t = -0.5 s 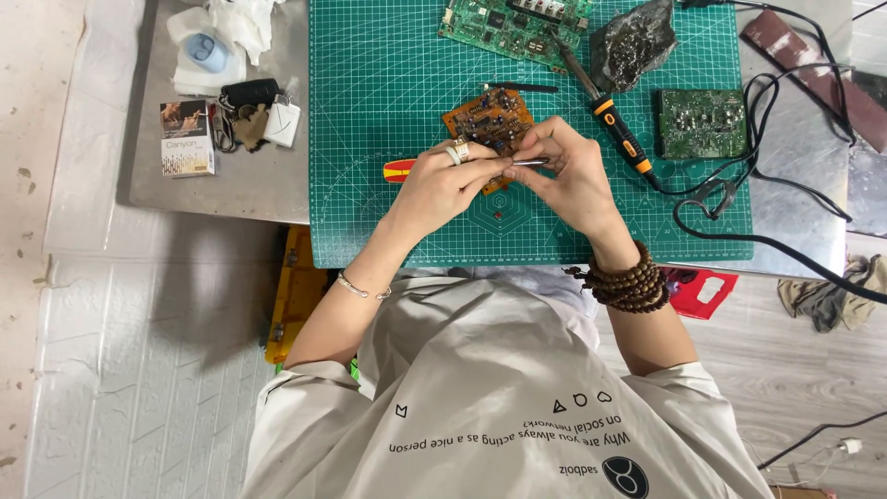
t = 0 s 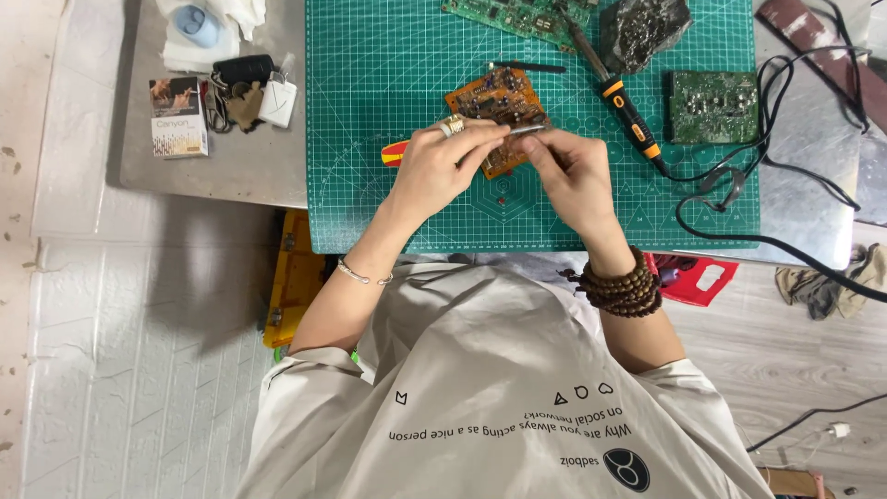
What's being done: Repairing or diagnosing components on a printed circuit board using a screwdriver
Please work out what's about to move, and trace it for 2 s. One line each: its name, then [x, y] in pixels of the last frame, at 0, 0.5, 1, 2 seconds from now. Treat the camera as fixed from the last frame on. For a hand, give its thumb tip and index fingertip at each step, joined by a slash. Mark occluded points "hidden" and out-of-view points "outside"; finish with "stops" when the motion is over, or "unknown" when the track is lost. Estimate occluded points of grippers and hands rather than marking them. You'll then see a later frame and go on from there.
right hand: [520, 146]/[512, 146] [514, 152]/[502, 161] [545, 137]/[533, 137] [512, 151]/[511, 150]

